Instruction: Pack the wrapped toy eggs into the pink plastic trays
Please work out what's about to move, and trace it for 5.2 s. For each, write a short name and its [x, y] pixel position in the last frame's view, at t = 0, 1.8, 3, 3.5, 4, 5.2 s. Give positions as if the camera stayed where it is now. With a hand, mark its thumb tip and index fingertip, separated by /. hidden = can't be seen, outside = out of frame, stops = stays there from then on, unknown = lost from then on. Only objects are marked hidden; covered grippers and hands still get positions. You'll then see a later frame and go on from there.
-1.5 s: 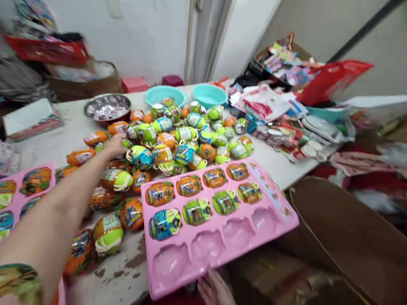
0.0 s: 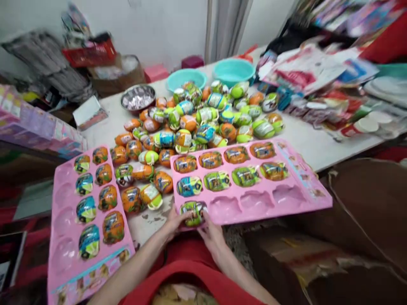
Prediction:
pink plastic egg tray: [245, 180] [266, 179] [242, 189] [264, 182] [288, 173] hidden
green and white toy egg: [193, 213] [166, 228] stops
green and white toy egg: hidden [269, 122] [243, 212] hidden hidden hidden
green and white toy egg: [270, 103] [270, 103] [270, 103] [276, 103] [282, 113] [266, 200]
left hand: [188, 218]/[181, 207] [264, 114]/[261, 128] [233, 228]/[237, 215] [290, 104]/[285, 94] [310, 111]/[292, 103] [277, 208]/[279, 194]
right hand: [200, 218]/[203, 218] [302, 179]/[290, 178] [252, 219]/[244, 226] unknown

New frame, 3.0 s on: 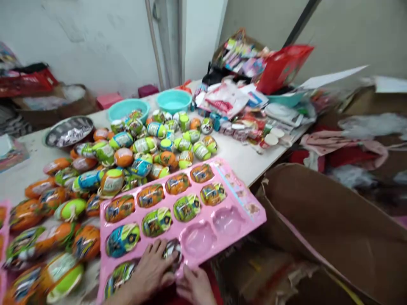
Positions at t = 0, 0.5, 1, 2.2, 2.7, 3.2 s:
pink plastic egg tray: [178, 219] [196, 206] [214, 192] hidden hidden [195, 199]
green and white toy egg: [170, 252] hidden hidden hidden hidden [184, 228]
green and white toy egg: [207, 125] [212, 120] [214, 129] [204, 223] stops
green and white toy egg: hidden hidden hidden hidden [175, 119] [190, 108]
left hand: [173, 269]/[178, 250] [217, 122]/[212, 113] [228, 128]/[216, 122] [213, 230]/[214, 214] [180, 118]/[174, 115] [196, 117]/[184, 105]

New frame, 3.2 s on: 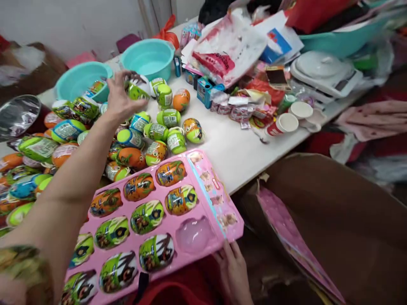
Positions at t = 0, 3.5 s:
green and white toy egg: [156, 252] outside

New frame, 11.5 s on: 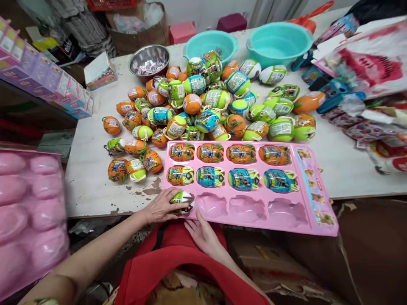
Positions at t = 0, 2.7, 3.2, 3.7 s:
pink plastic egg tray: [245, 186] hidden [238, 192] [242, 185]
green and white toy egg: [251, 69] [262, 73] [252, 148] [230, 168]
left hand: [175, 219]/[185, 205] [257, 86]/[261, 70] [254, 148]/[250, 143] [232, 177]/[235, 155]

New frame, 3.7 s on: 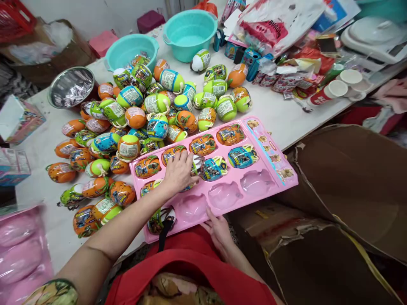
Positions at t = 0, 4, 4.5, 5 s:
green and white toy egg: [191, 167] hidden hidden [197, 208]
green and white toy egg: hidden hidden [147, 72] [236, 152]
left hand: [198, 174]/[192, 151] [160, 74]/[159, 72] [155, 74]/[144, 56] [233, 142]/[219, 133]

